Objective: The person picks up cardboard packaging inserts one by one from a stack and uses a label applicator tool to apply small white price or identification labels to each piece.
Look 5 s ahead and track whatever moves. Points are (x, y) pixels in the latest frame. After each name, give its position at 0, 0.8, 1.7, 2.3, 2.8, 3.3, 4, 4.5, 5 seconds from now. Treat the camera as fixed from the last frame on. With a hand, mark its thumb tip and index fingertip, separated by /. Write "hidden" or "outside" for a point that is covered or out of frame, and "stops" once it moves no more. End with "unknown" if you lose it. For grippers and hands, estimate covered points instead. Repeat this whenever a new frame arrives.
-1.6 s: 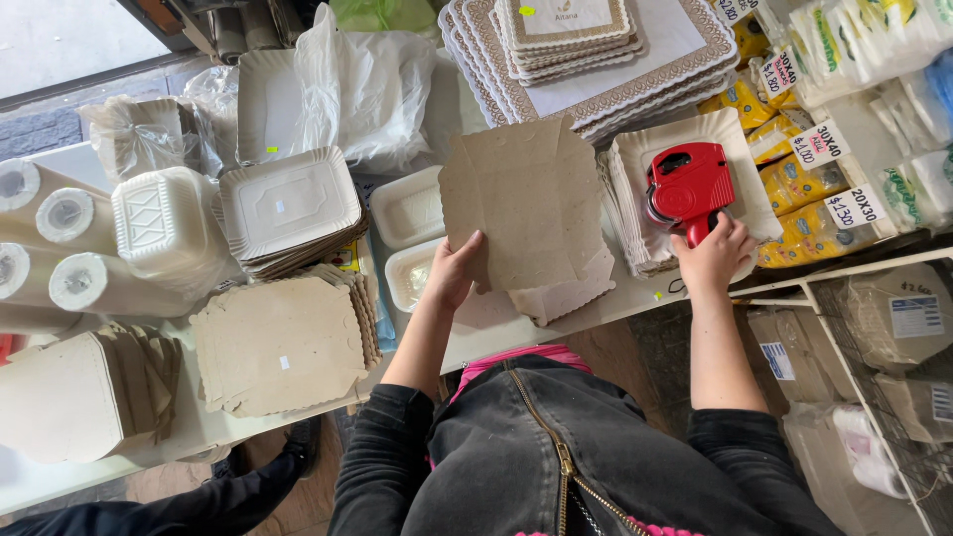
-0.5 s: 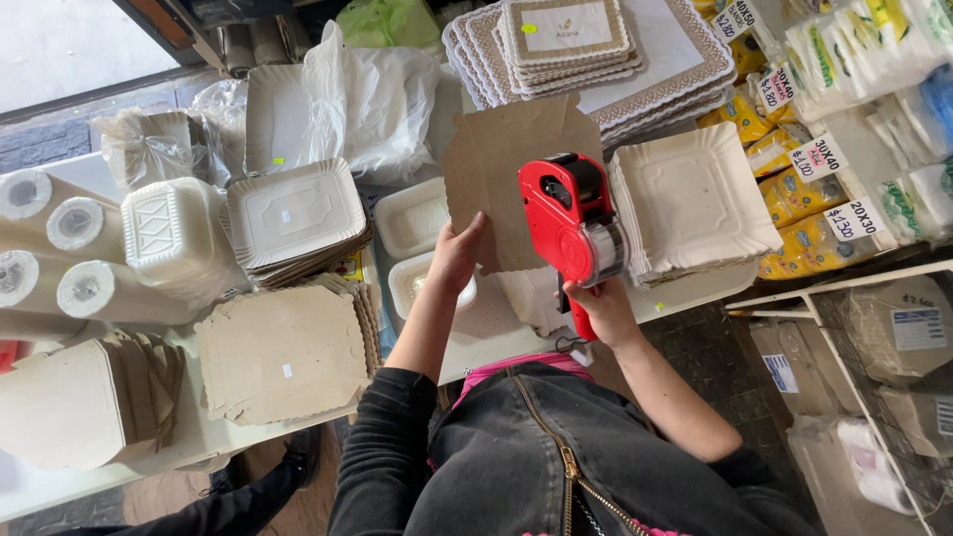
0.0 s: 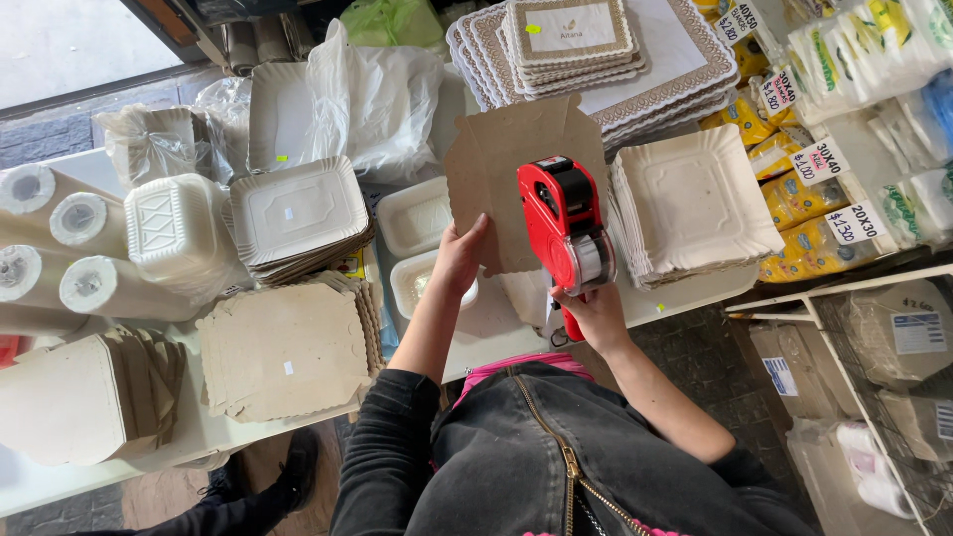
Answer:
red label applicator gun: (566, 226) (601, 255) (677, 195) (678, 204) stops
brown cardboard insert: (520, 183) (510, 182) (268, 361) (280, 351) stops
brown cardboard insert: (529, 295) (529, 295) (529, 295) (529, 295) (529, 295) (529, 295) (529, 295) (529, 295) (543, 256)
left hand: (492, 212)/(485, 220) (482, 212)/(477, 222) (274, 409)/(259, 439) (298, 388)/(272, 420) (292, 389)/(301, 401) (269, 408)/(299, 399) (252, 422)/(241, 438) (452, 309)/(428, 283) (534, 305)/(507, 283)
right hand: (548, 290)/(563, 282) (568, 309)/(593, 281) (651, 240)/(677, 216) (563, 279)/(601, 245) (572, 276)/(601, 248) (584, 259)/(600, 251) (587, 261)/(595, 246) (577, 269)/(601, 251) (594, 266)/(600, 264)

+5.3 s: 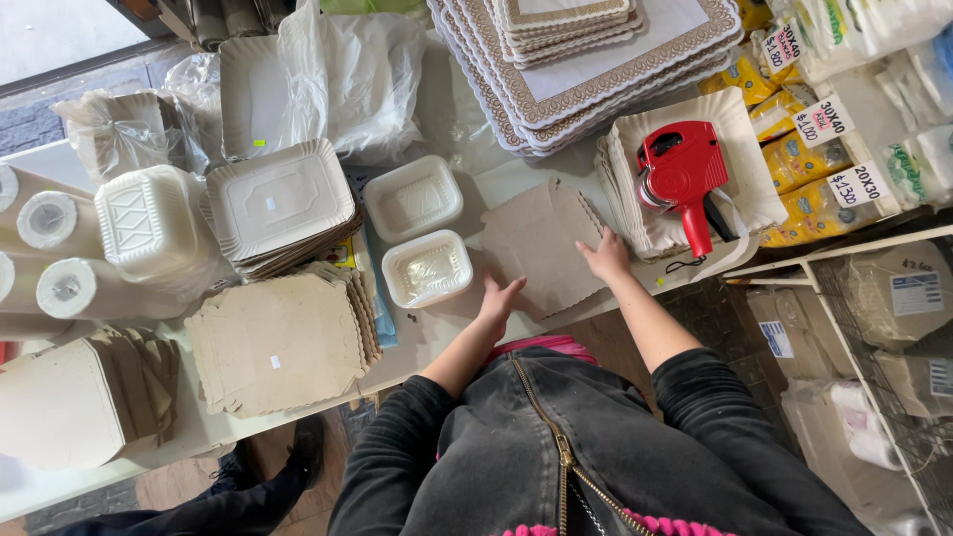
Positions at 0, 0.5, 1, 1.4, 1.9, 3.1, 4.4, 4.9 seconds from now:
red label applicator gun: (682, 171) (682, 171) (682, 171) (682, 171) (682, 171) (681, 165) (559, 200) (599, 249)
brown cardboard insert: (542, 247) (538, 246) (546, 248) (524, 246) (549, 226) (517, 162) (532, 156) (523, 151)
left hand: (528, 274)/(485, 272) (523, 269)/(485, 257) (507, 258)/(504, 254) (532, 264)/(523, 254) (556, 271)/(510, 224) (481, 218)/(480, 209) (492, 216)/(491, 205) (484, 213)/(484, 197)
right hand: (580, 240)/(609, 223) (569, 265)/(601, 240) (554, 255)/(565, 237) (517, 251)/(525, 243) (552, 240)/(550, 245) (680, 214)/(720, 195) (527, 247)/(552, 236) (566, 291)/(593, 271)

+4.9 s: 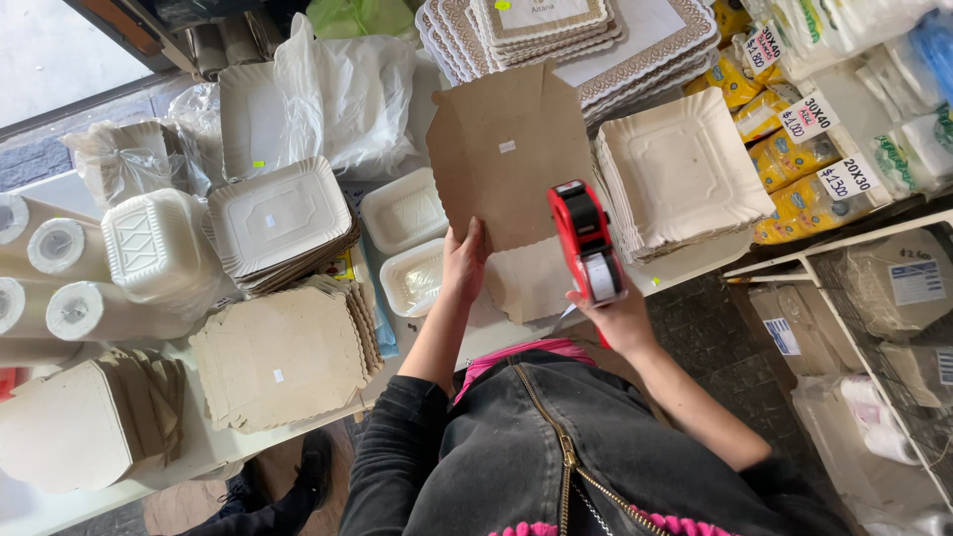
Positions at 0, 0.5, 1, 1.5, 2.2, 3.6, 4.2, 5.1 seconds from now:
red label applicator gun: (587, 247) (675, 158) (667, 164) stops
brown cardboard insert: (509, 158) (477, 181) (464, 188) (257, 346) (281, 365) (276, 352) stops
brown cardboard insert: (530, 278) (530, 278) (530, 278) (530, 278) (530, 278) (530, 278) (530, 248) (537, 220)
left hand: (475, 219)/(474, 204) (447, 241)/(447, 235) (438, 250)/(434, 241) (300, 386)/(299, 377) (329, 421)/(321, 429) (270, 388)/(233, 428) (536, 299)/(497, 264) (504, 236)/(499, 238)
right hand: (556, 289)/(582, 269) (669, 209)/(701, 192) (637, 215)/(667, 187) (607, 253)/(620, 233) (595, 264)/(605, 249) (624, 239)/(632, 222) (560, 262)/(594, 237) (591, 220)/(609, 222)

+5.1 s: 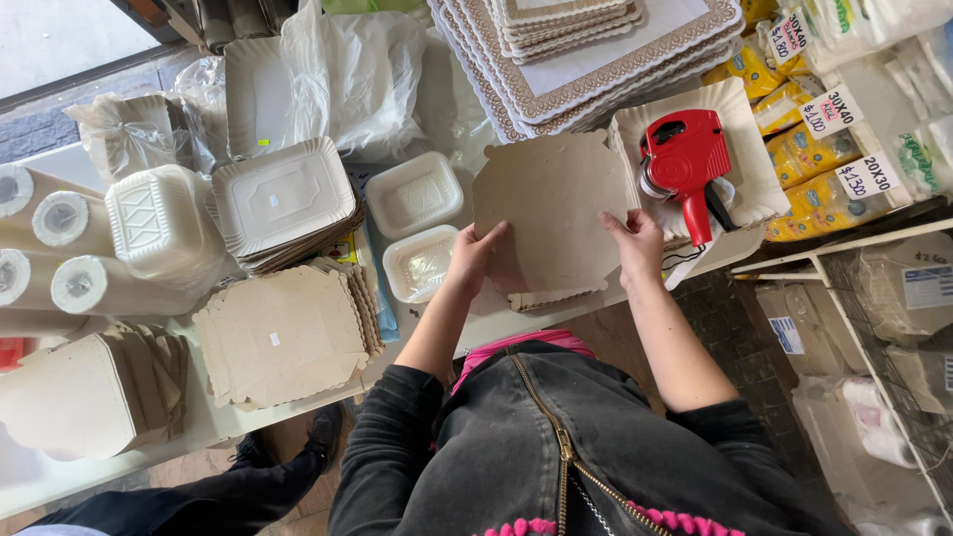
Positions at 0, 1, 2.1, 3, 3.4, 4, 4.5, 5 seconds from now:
red label applicator gun: (685, 159) (684, 156) (683, 160) (681, 159) (575, 211) (532, 228) (621, 223) (675, 146)
brown cardboard insert: (548, 213) (511, 179) (499, 180) (495, 178) (496, 171) (519, 165) (499, 166) (360, 247)
left hand: (512, 225)/(507, 226) (472, 205)/(473, 197) (454, 205)/(461, 201) (457, 201)/(460, 196) (463, 194)/(467, 194) (477, 194)/(483, 191) (461, 197)/(466, 197) (348, 288)/(336, 295)
right hand: (602, 211)/(620, 214) (675, 186)/(711, 165) unknown

